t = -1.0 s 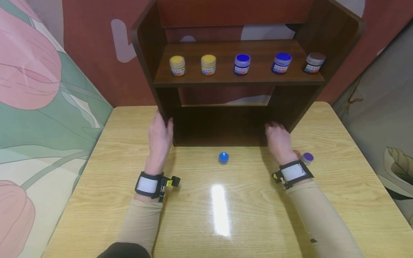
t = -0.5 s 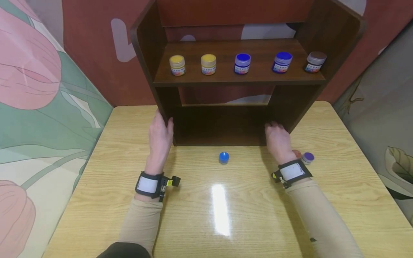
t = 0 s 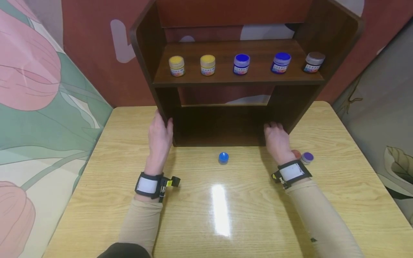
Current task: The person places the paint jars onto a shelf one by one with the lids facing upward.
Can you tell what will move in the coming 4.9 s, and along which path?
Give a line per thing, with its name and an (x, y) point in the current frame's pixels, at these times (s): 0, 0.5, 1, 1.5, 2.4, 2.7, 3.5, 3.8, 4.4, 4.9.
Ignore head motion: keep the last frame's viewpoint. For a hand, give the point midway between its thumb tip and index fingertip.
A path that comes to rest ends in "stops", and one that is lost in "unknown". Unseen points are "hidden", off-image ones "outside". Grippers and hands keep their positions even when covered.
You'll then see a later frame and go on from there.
right hand: (272, 132) (265, 128) (245, 133) (232, 144) (223, 161) (223, 161) (226, 156) stops

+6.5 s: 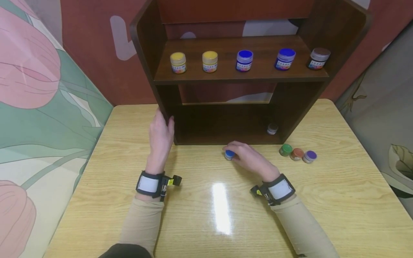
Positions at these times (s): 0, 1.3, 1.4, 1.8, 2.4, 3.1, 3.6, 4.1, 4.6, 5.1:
small paint jar with blue lid: (229, 154) (229, 153) (230, 151) (233, 147) (239, 141) (245, 137) (247, 134) (249, 131) (253, 128) (253, 128)
right hand: (227, 155) (228, 153) (228, 151) (231, 147) (237, 140) (244, 136) (248, 133) (250, 130) (253, 126) (254, 126)

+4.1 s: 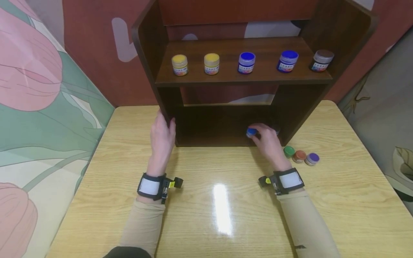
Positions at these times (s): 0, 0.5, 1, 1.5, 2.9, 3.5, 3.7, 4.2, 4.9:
right hand: (252, 132) (255, 128) (256, 128) (256, 129) (257, 128) (261, 126) (265, 128) (273, 135) (285, 149)

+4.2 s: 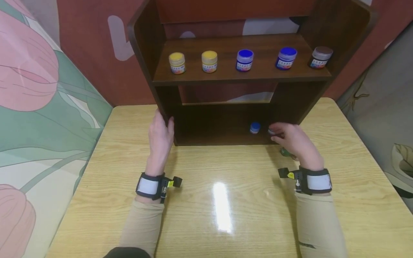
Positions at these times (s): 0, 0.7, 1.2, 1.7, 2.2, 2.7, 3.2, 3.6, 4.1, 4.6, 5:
small paint jar with green lid: (285, 152) (285, 152) (285, 150) (284, 150) (283, 148) (281, 147) (279, 146) (276, 146) (275, 148) (274, 148) (271, 150)
right hand: (272, 133) (284, 147) (286, 150) (286, 151) (284, 149) (280, 147) (279, 146) (276, 147) (273, 149) stops

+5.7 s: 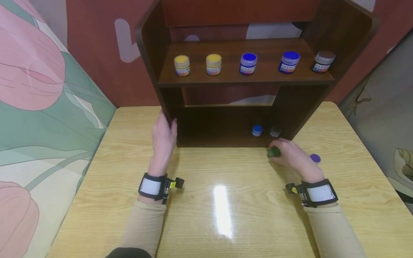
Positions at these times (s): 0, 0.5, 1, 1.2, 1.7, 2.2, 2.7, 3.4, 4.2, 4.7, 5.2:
small paint jar with green lid: (274, 153) (273, 153) (273, 153) (273, 153) (273, 152) (274, 150) (274, 145) (268, 142) (256, 136) (248, 134) (242, 132)
right hand: (272, 155) (274, 153) (275, 153) (276, 153) (276, 153) (275, 149) (274, 144) (271, 141) (258, 136) (248, 134) (243, 132)

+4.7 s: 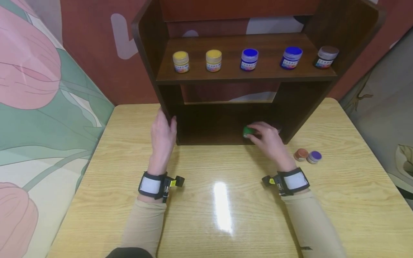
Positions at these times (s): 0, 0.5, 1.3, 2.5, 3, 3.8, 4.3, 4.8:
small paint jar with green lid: (248, 132) (242, 130) (232, 126) stops
right hand: (249, 132) (244, 129) (233, 126) stops

